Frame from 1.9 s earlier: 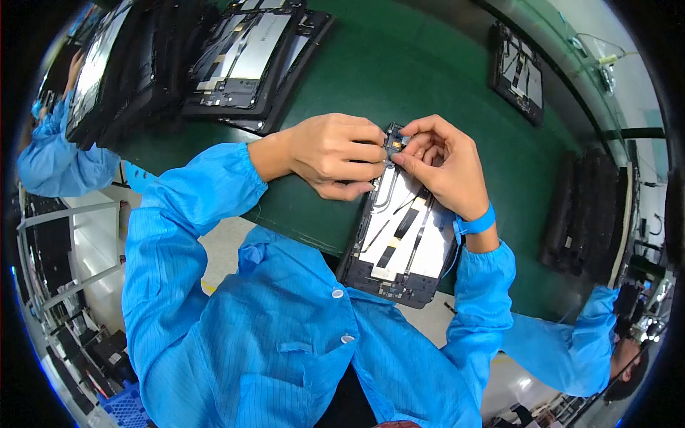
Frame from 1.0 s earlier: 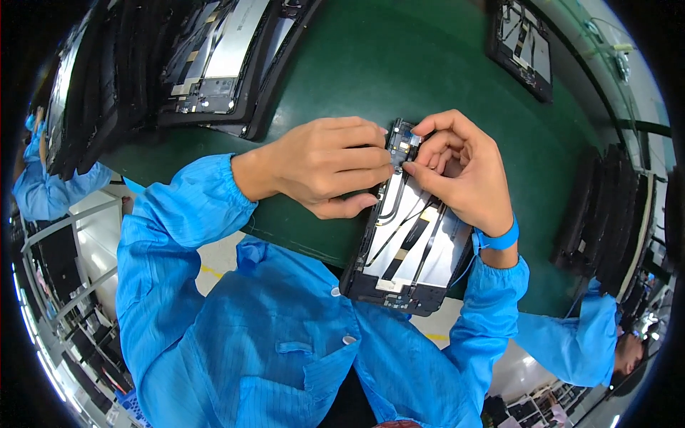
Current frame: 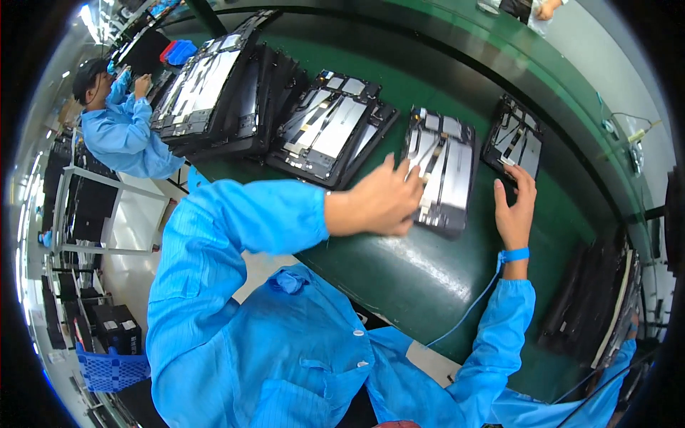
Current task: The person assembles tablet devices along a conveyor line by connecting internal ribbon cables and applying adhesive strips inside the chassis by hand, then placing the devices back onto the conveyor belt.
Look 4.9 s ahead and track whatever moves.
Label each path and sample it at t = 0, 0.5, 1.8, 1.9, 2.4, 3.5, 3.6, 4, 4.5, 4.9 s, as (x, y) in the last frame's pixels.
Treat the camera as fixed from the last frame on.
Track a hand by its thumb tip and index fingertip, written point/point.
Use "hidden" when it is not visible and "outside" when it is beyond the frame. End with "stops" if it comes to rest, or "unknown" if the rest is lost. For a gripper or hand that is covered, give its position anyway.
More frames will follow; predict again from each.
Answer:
open tablet chassis with ribbon cables: (439, 169) (379, 51) (379, 51) (379, 51) (379, 51) (379, 51) (379, 51) (379, 51) hidden hidden
open tablet chassis with ribbon cables: (515, 141) (512, 127) (498, 125) (502, 129) (496, 123) (524, 231) (523, 237) (521, 269) stops
open tablet chassis with ribbon cables: hidden (249, 22) hidden hidden (417, 15) (403, 251) (403, 254) (398, 277) (404, 270) (405, 269)
left hand: (403, 219)/(414, 178) outside outside/(266, 2) outside (396, 6)/(395, 11) (380, 295)/(394, 300) (381, 304)/(394, 313) (412, 227)/(413, 209) (404, 219)/(422, 192) (391, 232)/(418, 198)
right hand: (498, 184)/(505, 168) (499, 183)/(504, 161) (484, 189)/(504, 171) (478, 183)/(503, 168) (473, 144)/(505, 147) (518, 271)/(522, 236) (514, 286)/(518, 250) (482, 287)/(481, 264) (441, 230)/(437, 211) (429, 227)/(434, 221)

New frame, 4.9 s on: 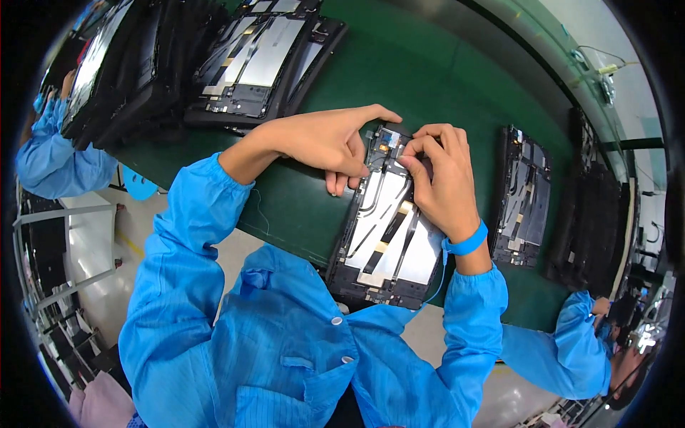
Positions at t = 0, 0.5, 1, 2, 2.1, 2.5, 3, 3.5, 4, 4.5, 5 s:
open tablet chassis with ribbon cables: (391, 219) (389, 220) (390, 219) (391, 219) (390, 220) (393, 219) (394, 220) (396, 226) (396, 230) (379, 229) (378, 228)
left hand: (359, 173)/(385, 126) (358, 176)/(388, 121) (359, 177)/(387, 124) (368, 171)/(391, 125) (368, 172)/(390, 125) (371, 177)/(376, 164) (375, 182)/(376, 173) (398, 178)/(406, 136) (416, 216)/(426, 149) (377, 186)/(424, 150) (376, 212)/(429, 164)
right hand: (407, 159)/(412, 151) (406, 154)/(414, 150) (412, 161)/(416, 157) (413, 167)/(417, 165) (412, 169)/(416, 166) (414, 184)/(418, 180) (429, 181)/(430, 175) (449, 193)/(451, 179) (455, 209)/(459, 185) (441, 221)/(444, 190) (440, 226)/(445, 196)

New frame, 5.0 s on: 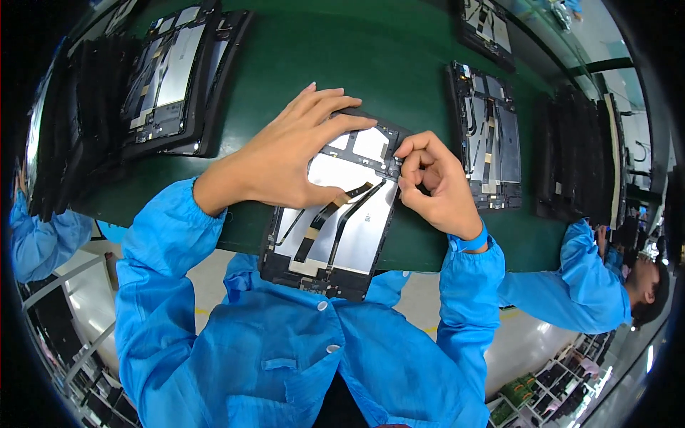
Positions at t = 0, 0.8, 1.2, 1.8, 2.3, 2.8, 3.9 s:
left hand: (328, 189)/(370, 125) (337, 203)/(377, 183) (337, 204)/(376, 181) (341, 199)/(375, 180) (343, 201)/(375, 181) (344, 203)/(377, 183) (352, 197)/(380, 177)
right hand: (400, 187)/(397, 154) (400, 191)/(398, 152) (388, 163)/(399, 137) (375, 142)/(391, 137) (393, 153)/(401, 125) (391, 182)/(388, 130) (393, 171)/(397, 125)

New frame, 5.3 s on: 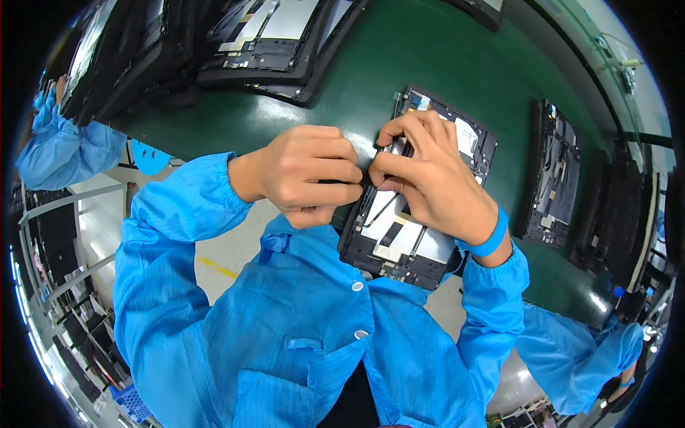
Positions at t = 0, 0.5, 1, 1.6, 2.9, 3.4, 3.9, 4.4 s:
left hand: (328, 196)/(349, 189) (335, 217)/(352, 204) (342, 212)/(359, 202) (345, 188)/(369, 178) (358, 167)/(374, 160) (358, 170)/(371, 161) (372, 159)/(383, 144) (376, 173)/(381, 147)
right hand: (390, 182)/(387, 180) (399, 190)/(396, 189) (400, 169)/(395, 158) (411, 160)/(407, 151) (406, 136)/(407, 135) stops

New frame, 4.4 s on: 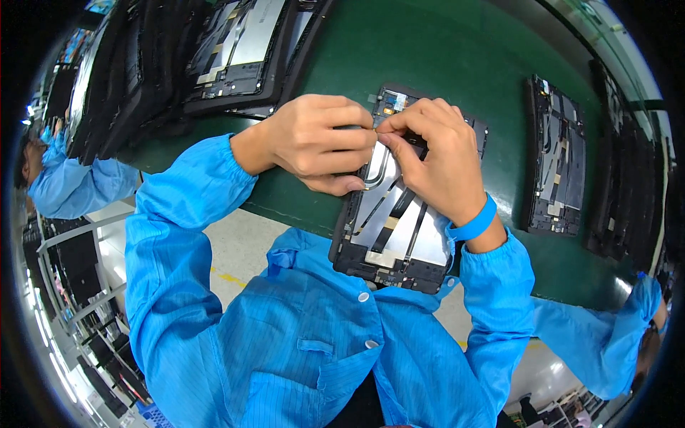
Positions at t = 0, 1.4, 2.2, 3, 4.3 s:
open tablet chassis with ribbon cables: (407, 192) (385, 159) hidden hidden hidden
open tablet chassis with ribbon cables: hidden hidden outside outside (415, 189)
left hand: (360, 178)/(361, 150) (376, 238)/(389, 216) outside outside (385, 97)/(393, 79)
right hand: (387, 136)/(388, 133) (446, 80)/(461, 39) (450, 90)/(467, 52) (468, 86)/(488, 63) (427, 114)/(426, 97)

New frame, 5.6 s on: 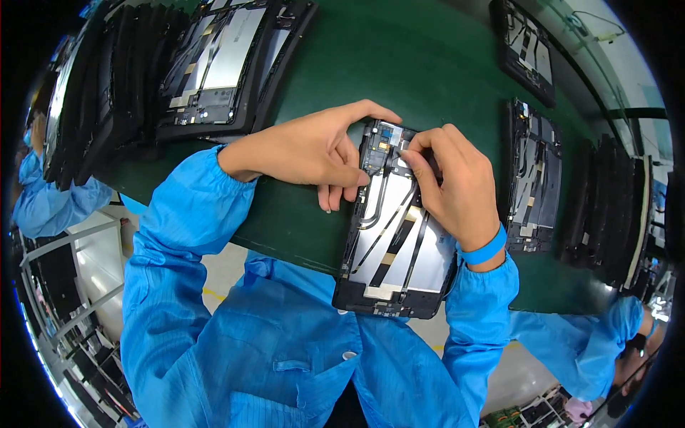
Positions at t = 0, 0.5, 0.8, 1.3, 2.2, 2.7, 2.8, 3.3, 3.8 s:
left hand: (364, 182)/(391, 125) (358, 185)/(382, 130) (358, 175)/(381, 127) (353, 178)/(359, 136) (362, 193)/(370, 171) (358, 189)/(364, 172) (354, 182)/(349, 162) (362, 178)/(353, 161) (363, 177)/(355, 162)
right hand: (411, 154)/(422, 150) (397, 170)/(407, 167) (393, 173)/(408, 169) (397, 183)/(407, 180) unknown

